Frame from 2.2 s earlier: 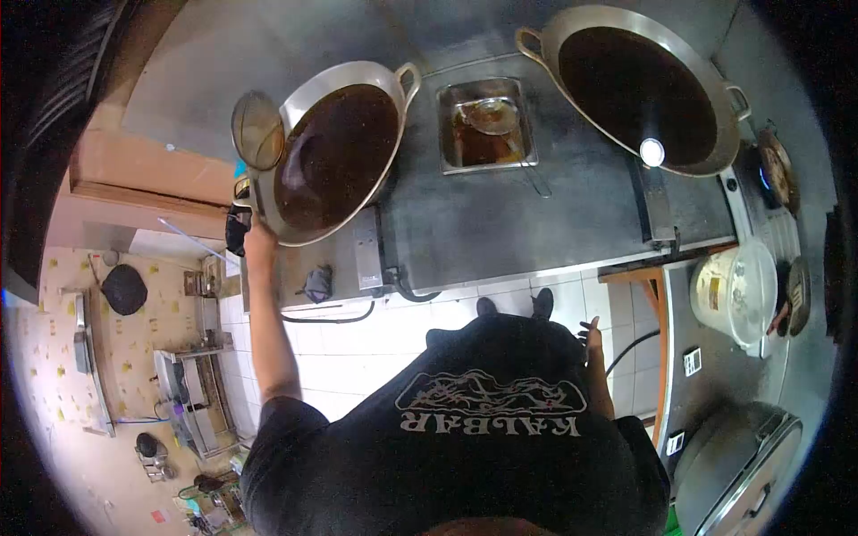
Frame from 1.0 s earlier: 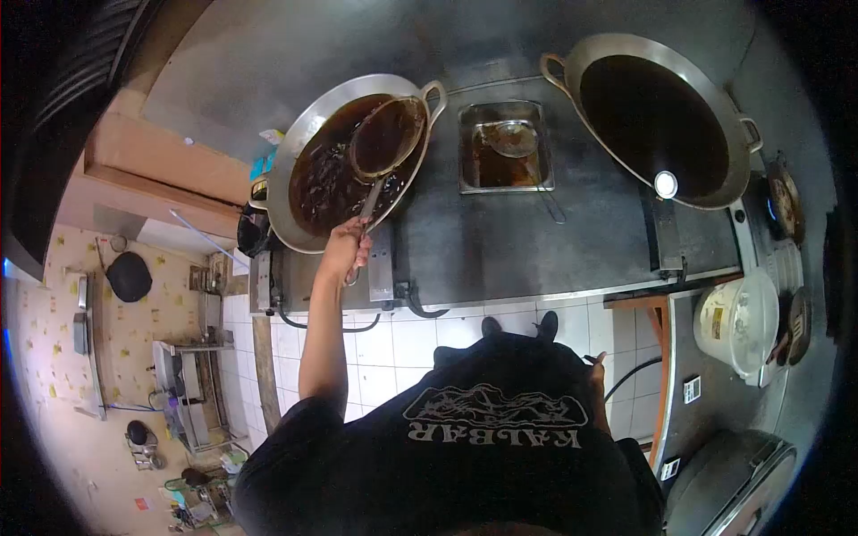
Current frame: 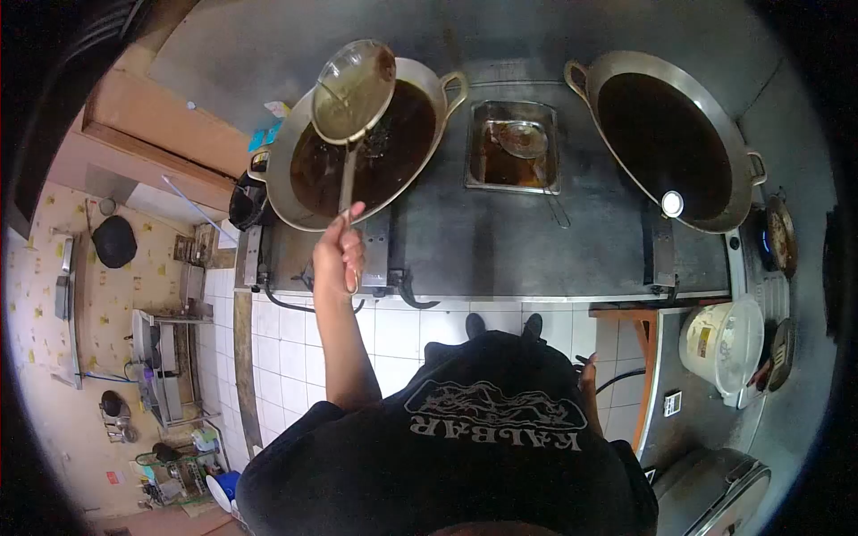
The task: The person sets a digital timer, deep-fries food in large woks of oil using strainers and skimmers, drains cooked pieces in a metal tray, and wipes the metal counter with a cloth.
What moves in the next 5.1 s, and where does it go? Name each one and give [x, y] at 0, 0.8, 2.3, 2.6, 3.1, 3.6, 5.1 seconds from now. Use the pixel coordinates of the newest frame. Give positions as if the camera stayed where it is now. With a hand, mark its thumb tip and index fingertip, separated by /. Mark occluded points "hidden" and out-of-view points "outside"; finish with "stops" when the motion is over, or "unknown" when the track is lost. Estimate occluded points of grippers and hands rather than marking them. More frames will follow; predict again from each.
large round mesh skimmer: [353, 92] [318, 90] [434, 69] [504, 80] [521, 122] [520, 114] [306, 85]
small wire-handled strainer: [523, 138] [523, 138] [529, 136] [535, 139] [539, 140] [542, 140] [526, 141]
left hand: [338, 218]/[354, 208] [330, 201]/[328, 210] [415, 186]/[413, 192] [476, 188]/[475, 165] [485, 198]/[482, 181] [486, 195]/[483, 180] [289, 205]/[282, 184]
right hand: [595, 352]/[575, 357] [567, 310]/[562, 316] [565, 202]/[562, 204] [558, 204]/[563, 206] [556, 206]/[559, 208] [558, 206]/[560, 209] [594, 335]/[576, 339]

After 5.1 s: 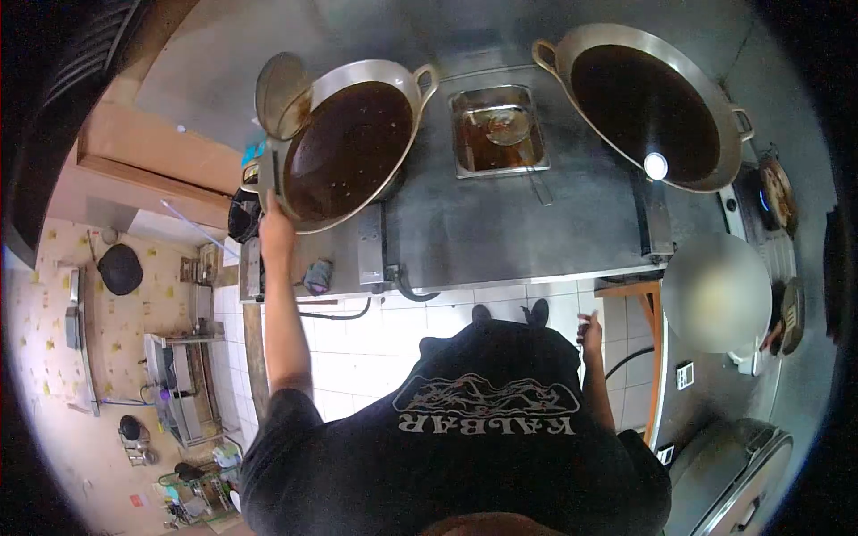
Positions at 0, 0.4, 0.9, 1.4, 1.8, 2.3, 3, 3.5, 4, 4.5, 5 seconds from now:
large round mesh skimmer: [283, 96] [284, 161] [345, 124] [368, 116] [376, 113] [316, 109] [291, 111] [304, 109] [335, 111] [471, 67] [493, 117]
left hand: [278, 210]/[270, 191] [287, 228]/[282, 218] [341, 195]/[347, 191] [343, 201]/[348, 189] [345, 217]/[354, 204] [323, 207]/[329, 209] [323, 215]/[313, 221] [333, 219]/[324, 222] [353, 220]/[345, 223] [457, 191]/[450, 165] [466, 188]/[460, 172]
right hand: [596, 311]/[578, 317] [599, 351]/[582, 356] [602, 331]/[583, 333] [609, 344]/[590, 346] [610, 327]/[590, 330] [614, 339]/[593, 341] [608, 333]/[588, 337] [603, 329]/[587, 336] [554, 205]/[568, 194] [536, 202]/[535, 203] [537, 202]/[537, 204]

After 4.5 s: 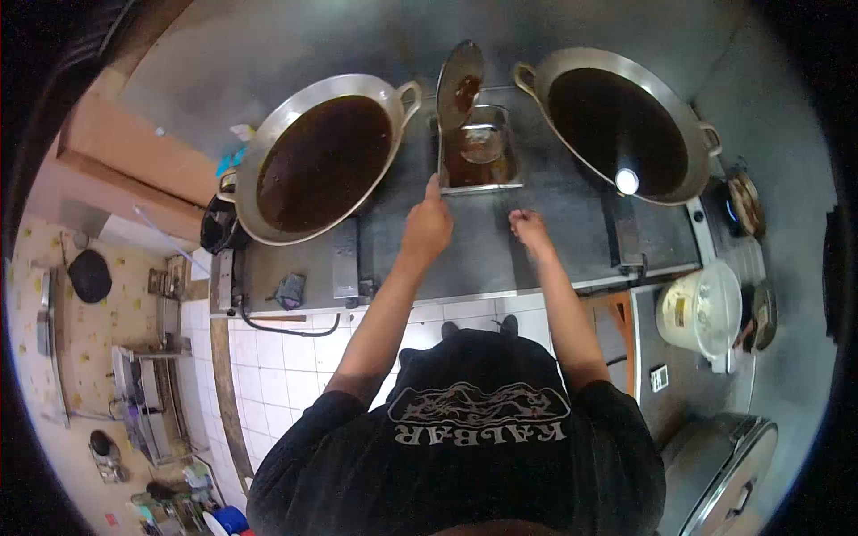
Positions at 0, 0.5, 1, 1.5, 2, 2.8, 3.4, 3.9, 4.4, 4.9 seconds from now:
large round mesh skimmer: [460, 86] [472, 136] [475, 132] [473, 117] [464, 124] [488, 139] [464, 170] [453, 157] [425, 131] [426, 122]
small wire-handled strainer: [481, 145] [484, 146] [484, 145] [482, 146] [484, 145] [484, 146] [490, 162] [478, 143] stops
left hand: [440, 204]/[433, 179] [444, 203]/[438, 188] [447, 199]/[446, 184] [444, 201]/[440, 180] [436, 233]/[434, 209] [439, 230]/[440, 209] [437, 233]/[435, 215] [443, 252]/[435, 225] [427, 247]/[416, 219] [423, 245]/[413, 215]
right hand: [511, 217]/[510, 219] [512, 218]/[511, 219] [509, 214]/[510, 218] [508, 215]/[508, 219] [506, 220]/[509, 222] [508, 213]/[507, 220] [504, 212]/[505, 219] [528, 220]/[521, 225] [568, 298]/[563, 295] [581, 323]/[580, 322]

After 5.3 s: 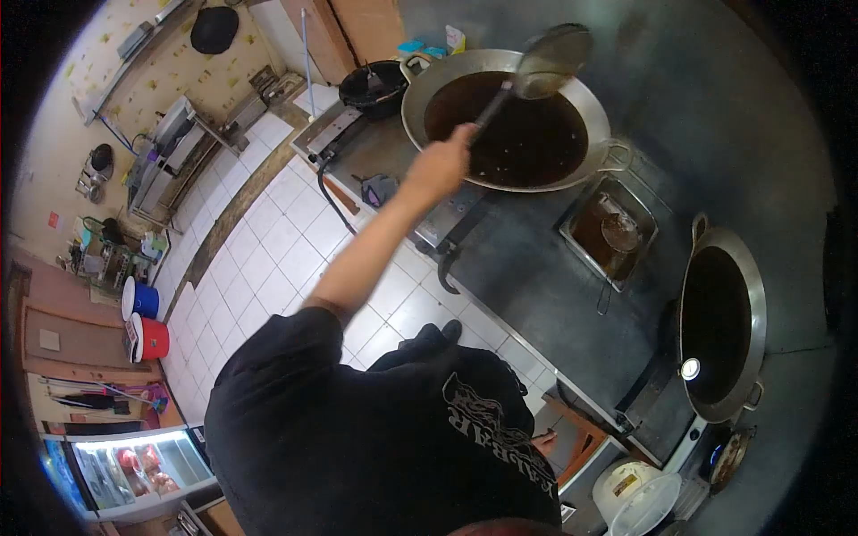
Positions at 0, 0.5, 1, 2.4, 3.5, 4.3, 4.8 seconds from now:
large round mesh skimmer: [552, 62] [453, 84] [505, 132] [530, 74] [523, 93] [627, 125] [642, 238]
left hand: [463, 151]/[469, 128] [382, 138]/[385, 128] [426, 179]/[436, 171] [471, 175]/[486, 163] [476, 194]/[469, 194] [525, 209]/[533, 204] [563, 254]/[574, 240]
right hand: [557, 432]/[552, 430] [546, 436]/[540, 435] [541, 444]/[536, 442] [560, 423]/[553, 423] [573, 435]/[568, 429] [605, 311]/[613, 314] [609, 311]/[610, 311]

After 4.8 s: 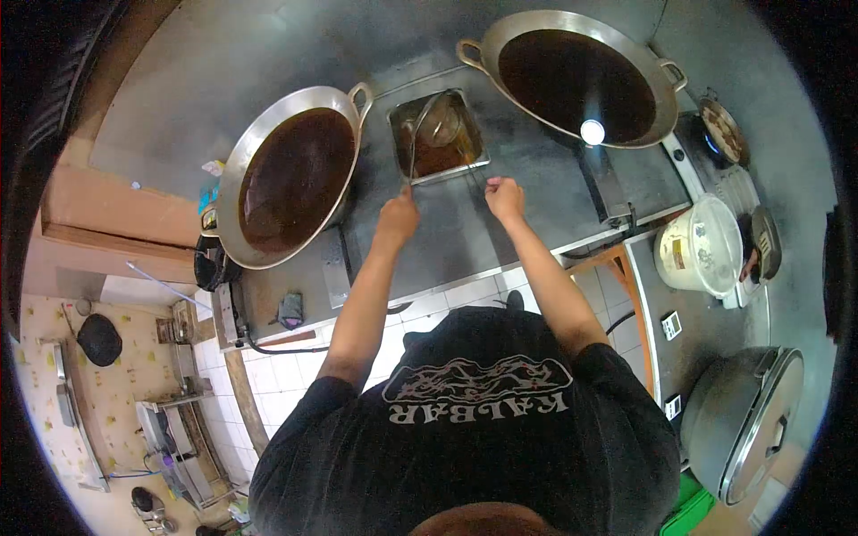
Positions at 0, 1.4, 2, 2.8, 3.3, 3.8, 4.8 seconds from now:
large round mesh skimmer: [437, 119] [444, 122] [443, 122] [419, 119] [249, 110] [252, 191] [322, 136]
left hand: [407, 203]/[403, 185] [411, 208]/[411, 191] [411, 218]/[410, 200] [398, 243]/[394, 220] [266, 232]/[253, 214] [262, 264]/[261, 253] [296, 224]/[300, 214]
right hand: [490, 186]/[491, 184] [491, 186]/[489, 183] [492, 189]/[491, 186] [516, 362]/[478, 357] [506, 299]/[505, 272] [568, 318]/[565, 331] [577, 320]/[561, 329]

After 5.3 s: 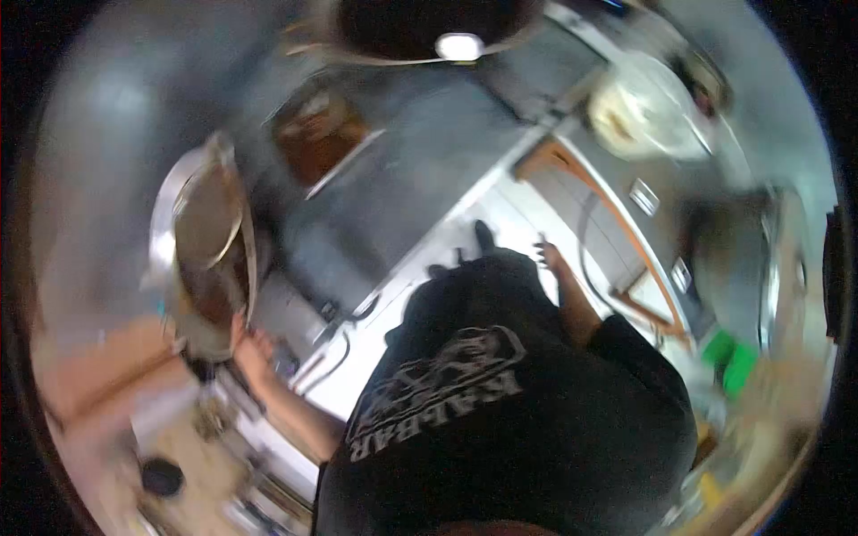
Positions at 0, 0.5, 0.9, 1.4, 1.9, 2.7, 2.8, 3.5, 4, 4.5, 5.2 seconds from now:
large round mesh skimmer: [208, 214] [153, 275] [152, 312] [181, 299] [198, 146] [298, 129] [308, 137] [310, 139] [267, 152] [132, 258] [209, 285]
left hand: [245, 328]/[242, 310] [218, 357]/[208, 349] [225, 389]/[216, 383] [244, 367]/[242, 356] [272, 257]/[262, 245] [309, 247]/[303, 231] [311, 249]/[306, 233] [319, 255]/[311, 237] [320, 279]/[306, 264] [209, 357]/[189, 348] [253, 382]/[249, 385]
right hand: [542, 233]/[533, 245] [544, 227]/[535, 243] [542, 231]/[535, 247] [456, 185]/[454, 186] [383, 156]/[388, 144] [384, 161]/[387, 156] [384, 161]/[387, 155] [387, 163]/[386, 155] [420, 168]/[420, 149] [535, 235]/[535, 232] [530, 252]/[531, 254]

